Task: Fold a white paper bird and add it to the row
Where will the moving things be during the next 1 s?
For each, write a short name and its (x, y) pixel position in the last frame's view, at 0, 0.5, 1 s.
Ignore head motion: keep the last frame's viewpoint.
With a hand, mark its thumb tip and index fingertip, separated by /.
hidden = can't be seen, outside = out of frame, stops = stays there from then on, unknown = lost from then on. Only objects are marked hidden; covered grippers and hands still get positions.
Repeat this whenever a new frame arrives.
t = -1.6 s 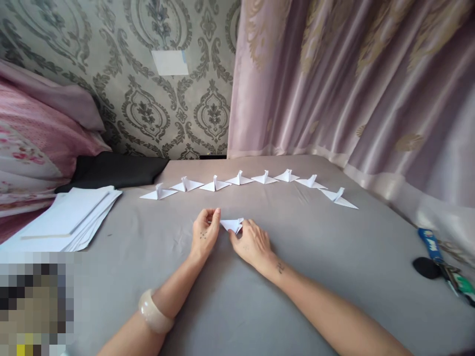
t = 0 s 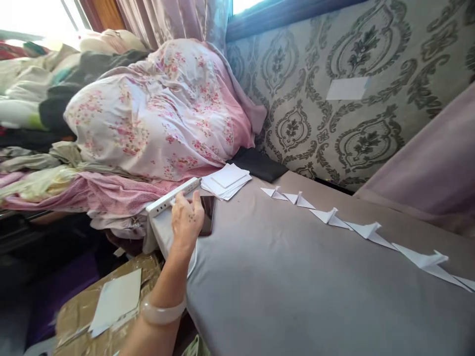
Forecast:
left hand: (197, 193)/(186, 191) (221, 219)/(193, 204) unknown

